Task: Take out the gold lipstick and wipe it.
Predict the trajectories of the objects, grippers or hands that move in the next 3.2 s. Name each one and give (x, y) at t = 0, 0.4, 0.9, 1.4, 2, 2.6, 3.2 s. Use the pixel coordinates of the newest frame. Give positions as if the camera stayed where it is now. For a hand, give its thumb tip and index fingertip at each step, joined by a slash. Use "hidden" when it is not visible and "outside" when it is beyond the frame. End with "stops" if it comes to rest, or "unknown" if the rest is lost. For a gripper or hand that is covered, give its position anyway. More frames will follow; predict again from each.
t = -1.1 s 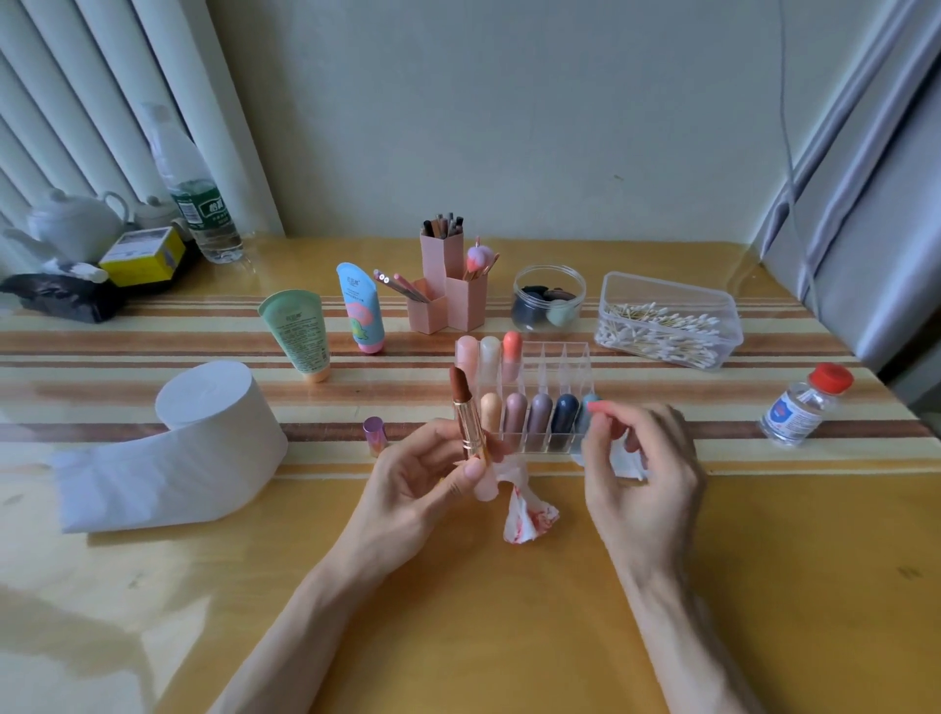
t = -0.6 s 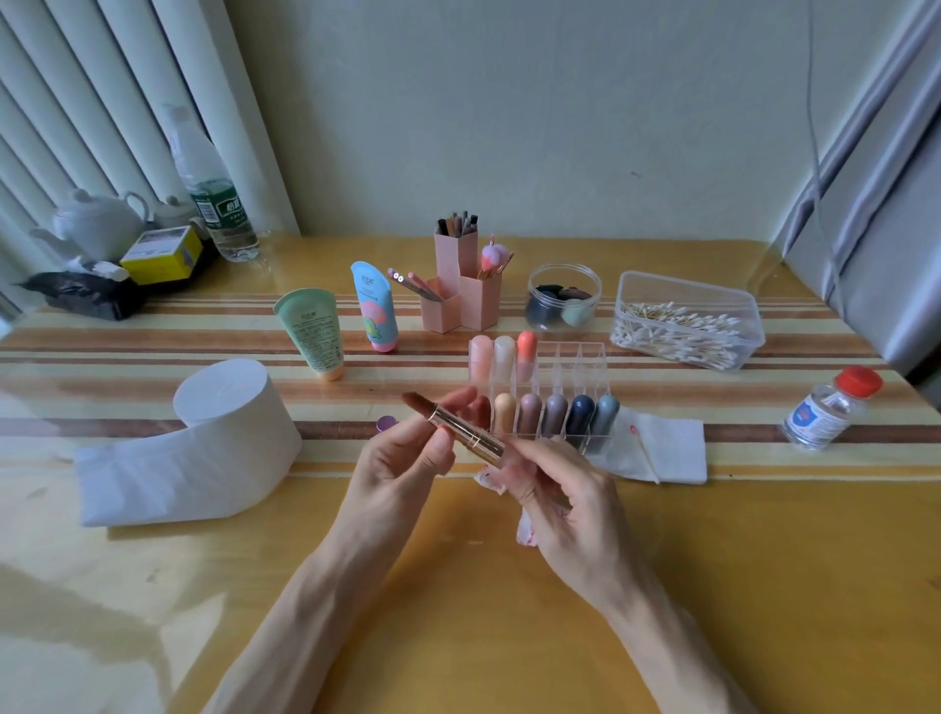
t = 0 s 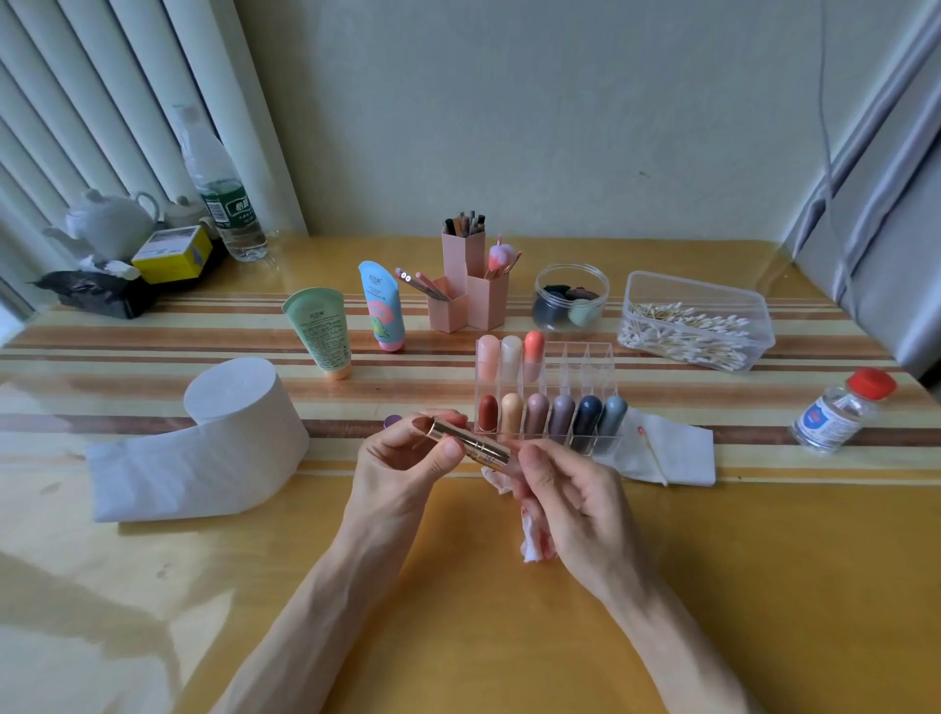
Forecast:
gold lipstick: (476, 446) (477, 450) (510, 423) (502, 437) (503, 443) (539, 409) (566, 338)
purple lipstick cap: (391, 421) (391, 421) (391, 421) (426, 409) (471, 428) (546, 380) (597, 308)
left hand: (466, 444)/(469, 423) (475, 449)/(463, 441) (418, 428)/(377, 389) (423, 412)/(423, 387) (463, 444)/(456, 416) (534, 393)/(529, 351) (571, 318)/(575, 283)
right hand: (526, 449)/(500, 461) (505, 472)/(494, 441) (531, 450)/(525, 427) (525, 456)/(522, 436) (518, 464)/(517, 438) (541, 443)/(540, 415) (592, 436)/(586, 423)

